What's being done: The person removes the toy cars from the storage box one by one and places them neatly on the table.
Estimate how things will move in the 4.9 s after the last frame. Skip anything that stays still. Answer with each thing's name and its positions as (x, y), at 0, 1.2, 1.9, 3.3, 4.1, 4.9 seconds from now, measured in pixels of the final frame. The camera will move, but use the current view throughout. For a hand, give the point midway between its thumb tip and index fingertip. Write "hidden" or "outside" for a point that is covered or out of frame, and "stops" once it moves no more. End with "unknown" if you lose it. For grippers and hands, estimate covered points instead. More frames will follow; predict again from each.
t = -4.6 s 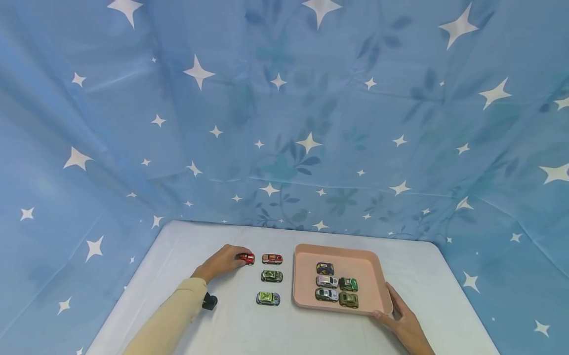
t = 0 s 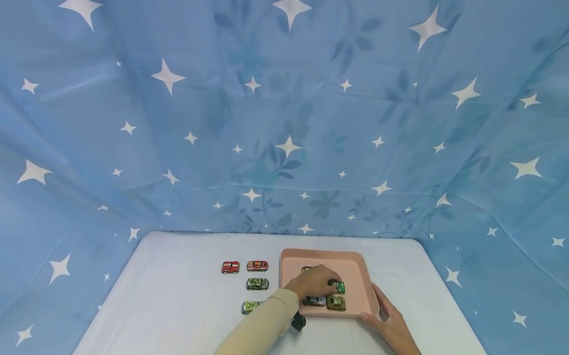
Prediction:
bright green toy car: (336, 286) (327, 275) (305, 269) (234, 273) (225, 285) (226, 285)
left hand: (344, 289) (337, 279) (310, 270) (242, 275) (232, 285) (232, 285)

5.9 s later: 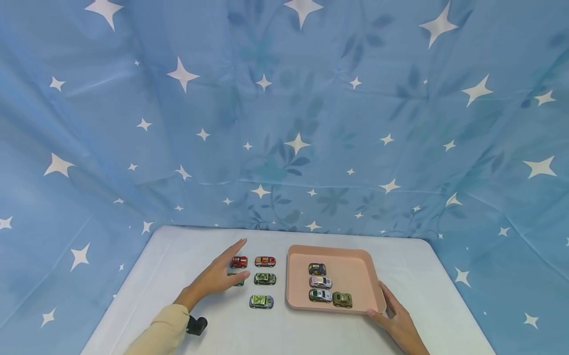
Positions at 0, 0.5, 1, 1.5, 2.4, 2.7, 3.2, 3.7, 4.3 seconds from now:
left hand: (251, 257) (265, 255) (285, 255) (310, 258) (347, 277) (353, 283) (356, 296) (353, 303) (353, 305)

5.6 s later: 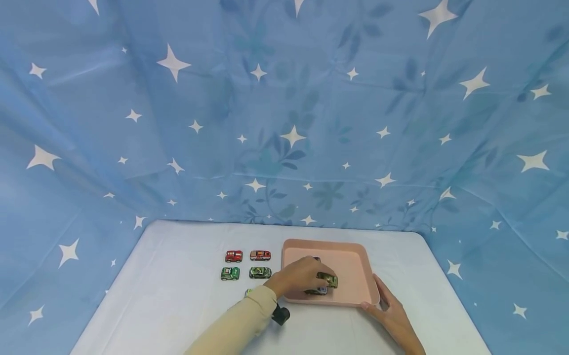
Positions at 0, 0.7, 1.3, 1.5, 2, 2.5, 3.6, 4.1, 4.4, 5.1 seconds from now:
olive camouflage toy car: (327, 280) (311, 275) (292, 271) (284, 271) (265, 272) (246, 275) (224, 295) stops
left hand: (338, 284) (320, 277) (301, 273) (294, 273) (274, 274) (255, 277) (232, 296) (232, 295) (231, 289) (237, 254)

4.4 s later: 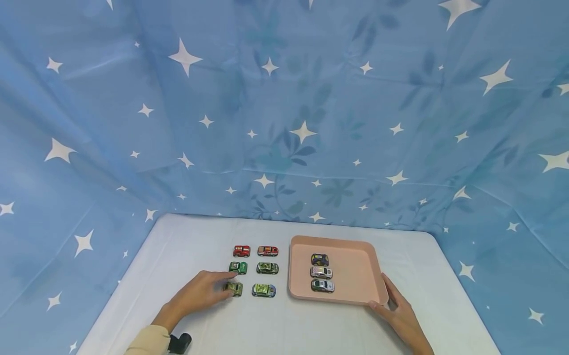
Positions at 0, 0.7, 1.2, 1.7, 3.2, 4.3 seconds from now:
left hand: (239, 284) (245, 249) (278, 241) (308, 238) (329, 252) (327, 262)

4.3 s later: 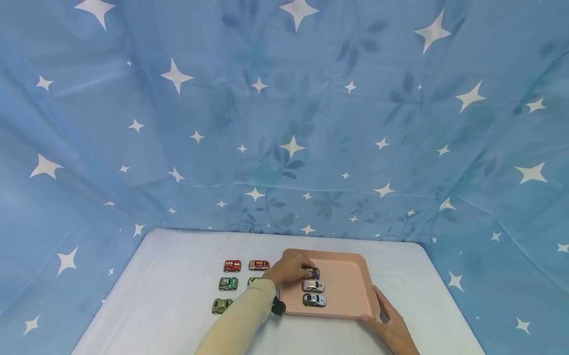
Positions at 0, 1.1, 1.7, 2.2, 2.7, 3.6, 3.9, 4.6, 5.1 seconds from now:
dark navy toy car: (311, 273) (303, 262) (288, 257) (263, 254) (238, 256) (208, 260) stops
left hand: (318, 274) (311, 264) (296, 258) (271, 255) (245, 256) (214, 261) (213, 261) (213, 264) (220, 247)

